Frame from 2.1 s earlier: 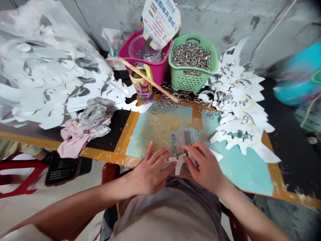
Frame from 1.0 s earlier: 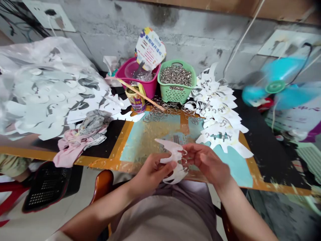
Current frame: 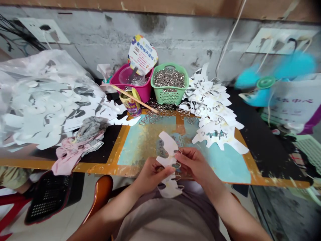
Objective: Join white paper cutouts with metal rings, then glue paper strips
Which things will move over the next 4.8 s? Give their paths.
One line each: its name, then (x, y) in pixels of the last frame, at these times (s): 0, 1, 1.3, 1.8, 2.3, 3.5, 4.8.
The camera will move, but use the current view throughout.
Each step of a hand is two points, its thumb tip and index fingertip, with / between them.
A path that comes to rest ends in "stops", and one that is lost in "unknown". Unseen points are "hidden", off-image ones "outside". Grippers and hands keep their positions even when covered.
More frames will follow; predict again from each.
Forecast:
white paper cutout with metal rings: (169, 165) (163, 152) (163, 152) (170, 160) (170, 162) (173, 182) (172, 159)
left hand: (176, 172)/(171, 174) (169, 150)/(168, 157) (167, 146)/(167, 153) (167, 150)/(166, 156) (170, 149)/(166, 158) (162, 164)/(163, 184) (173, 156)/(170, 161)
right hand: (177, 154)/(180, 164) (173, 153)/(172, 158) (172, 155)/(172, 160) (173, 154)/(174, 161) (173, 155)/(177, 164) (178, 168)/(179, 180) (180, 153)/(180, 163)

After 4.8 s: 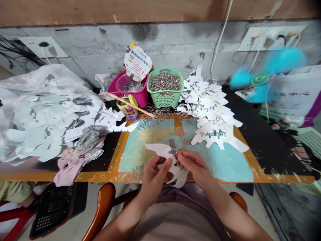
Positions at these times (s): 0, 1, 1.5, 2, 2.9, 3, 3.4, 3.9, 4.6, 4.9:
white paper cutout with metal rings: (171, 163) (173, 167) (173, 173) (169, 169) (169, 167) (169, 167) (170, 165) (167, 163) (166, 165) (173, 168)
left hand: (171, 160)/(170, 164) (173, 162)/(173, 164) (173, 161)/(169, 171) (165, 156)/(164, 165) (159, 166)/(162, 161) (163, 163)/(166, 160) (168, 160)/(169, 163) (161, 168)/(162, 157) (165, 179)/(171, 166) (167, 179)/(172, 170)
right hand: (178, 156)/(179, 167) (180, 167)/(180, 167) (175, 161)/(177, 173) (174, 160)/(173, 168) (185, 168)/(178, 163) (183, 172)/(174, 166) (180, 174)/(172, 163) (176, 178)/(169, 167) (175, 181)/(170, 173) (198, 163)/(194, 157)

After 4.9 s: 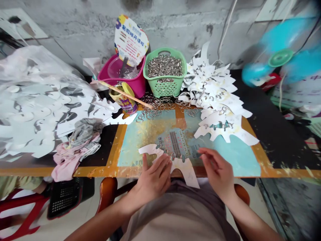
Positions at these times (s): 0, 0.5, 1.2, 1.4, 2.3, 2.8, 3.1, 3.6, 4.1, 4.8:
white paper cutout with metal rings: (175, 164) (175, 159) (215, 112) (218, 113) stops
left hand: (168, 174)/(173, 164) (162, 181)/(177, 172) (163, 166)/(171, 159) (165, 166)/(173, 159) (202, 152)/(206, 140) (190, 151)/(195, 153) (183, 152)/(187, 156) (122, 161)/(119, 157) (103, 176)/(99, 174) (107, 164)/(94, 167)
right hand: (202, 158)/(197, 152) (194, 155)/(191, 145) (232, 106)/(229, 103) (232, 109)/(231, 110) (208, 140)/(185, 137) (192, 149)/(176, 148) (187, 152)/(169, 150) (194, 161)/(181, 162) (202, 157)/(188, 156) (199, 157)/(186, 155)

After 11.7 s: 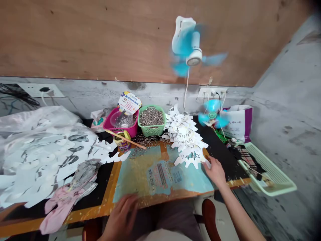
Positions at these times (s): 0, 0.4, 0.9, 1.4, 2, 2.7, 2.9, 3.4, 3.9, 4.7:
white paper cutout with metal rings: (192, 159) (188, 150) (185, 139) hidden hidden hidden hidden hidden hidden hidden
long wooden glue brush: (126, 139) (126, 139) (126, 139) (128, 139) (136, 118) (131, 125) (141, 124) (144, 127) (145, 128) (144, 131)
plain white paper cutout: hidden hidden hidden hidden hidden (96, 163) (102, 171) (82, 167) hidden hidden
heap of plain white paper cutouts: (53, 159) (53, 159) (53, 159) (53, 159) (53, 159) (53, 159) (53, 159) (53, 159) (52, 158) (61, 160)
left hand: (140, 201)/(144, 196) (144, 191)/(148, 188) (99, 199)/(94, 192) (77, 194)/(83, 179) (45, 189)/(44, 178) (95, 177)/(96, 170) (113, 188)/(110, 178) (81, 166)/(85, 165) (42, 152)/(29, 151) (80, 168)/(83, 158)
right hand: (205, 162)/(207, 158) (198, 141)/(195, 141) (179, 118)/(179, 114) (132, 143)/(129, 142) (128, 112)/(132, 115) (121, 125)/(126, 129) (133, 120)/(136, 124) (136, 126)/(139, 128) (138, 127)/(140, 129) (138, 130)/(140, 131)

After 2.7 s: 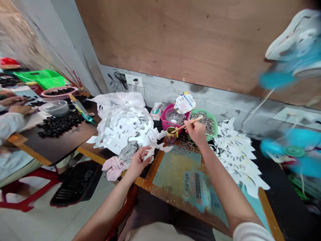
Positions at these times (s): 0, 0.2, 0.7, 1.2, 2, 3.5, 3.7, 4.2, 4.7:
long wooden glue brush: (187, 125) (196, 127) (199, 131) (199, 133) (197, 134) (210, 141) (215, 154) (203, 178) (190, 184)
plain white paper cutout: (154, 145) (154, 153) (147, 144) hidden hidden (158, 156) (168, 162) (172, 174) (172, 175)
heap of plain white paper cutouts: (128, 129) (128, 129) (128, 129) (128, 127) (135, 132) (138, 135) stops
left hand: (153, 156)/(152, 150) (159, 172)/(158, 162) (148, 143)/(148, 143) (127, 121)/(121, 118) (141, 142)/(144, 136) (150, 169)/(156, 165) (166, 184)/(173, 179) (172, 179)/(174, 173) (170, 178)/(171, 175)
right hand: (185, 122)/(185, 128) (198, 123)/(195, 127) (199, 129)/(197, 131) (200, 131)/(198, 133) (199, 133)/(197, 134) (219, 135)/(214, 140) (229, 152)/(222, 155) (201, 176)/(198, 174) (188, 183)/(183, 179)

